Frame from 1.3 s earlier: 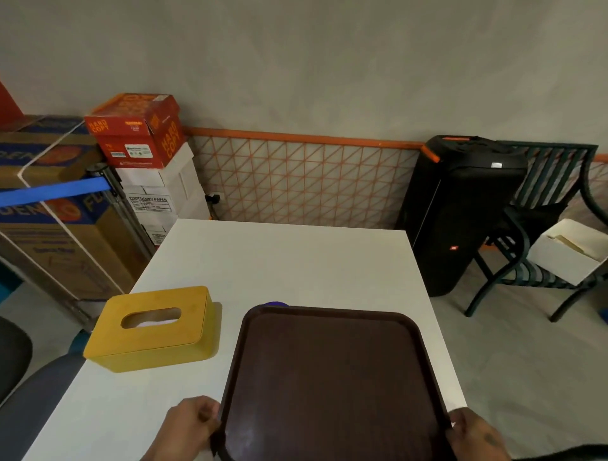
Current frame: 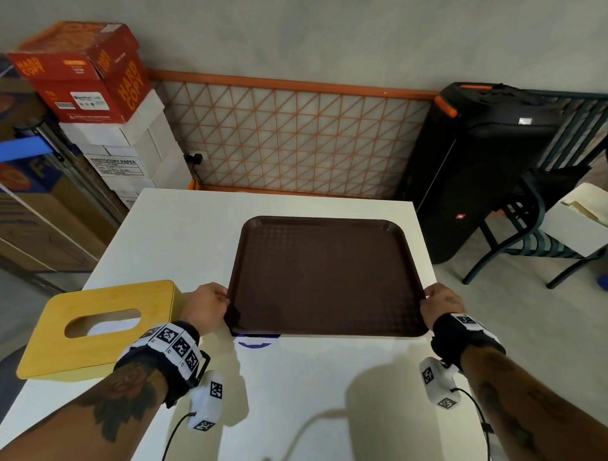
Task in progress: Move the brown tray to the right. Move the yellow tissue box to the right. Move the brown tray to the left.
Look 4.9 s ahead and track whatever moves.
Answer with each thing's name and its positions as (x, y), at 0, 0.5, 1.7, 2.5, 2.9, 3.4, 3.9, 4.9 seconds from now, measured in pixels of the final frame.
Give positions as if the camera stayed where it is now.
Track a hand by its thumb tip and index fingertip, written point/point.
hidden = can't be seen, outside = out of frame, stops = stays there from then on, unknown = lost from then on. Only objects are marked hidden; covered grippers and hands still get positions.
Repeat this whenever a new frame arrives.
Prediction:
brown plastic tray: (325, 275) (326, 276) (316, 272) (316, 272) (316, 272) (316, 272) (325, 275) (316, 256)
yellow tissue box: (103, 329) (103, 329) (128, 302) (159, 243) (162, 234) (164, 228) stops
left hand: (223, 301)/(229, 296) (232, 306)/(225, 291) (45, 329)/(52, 320) (98, 272)/(99, 247) (107, 269)/(108, 240) (128, 270)/(131, 253) (229, 322)/(230, 313) (160, 260)/(158, 266)
right hand: (426, 302)/(425, 296) (405, 299)/(412, 280) (170, 320)/(173, 306) (192, 263)/(192, 237) (190, 268)/(186, 238) (237, 260)/(241, 239) (414, 318)/(421, 318) (401, 300)/(402, 289)

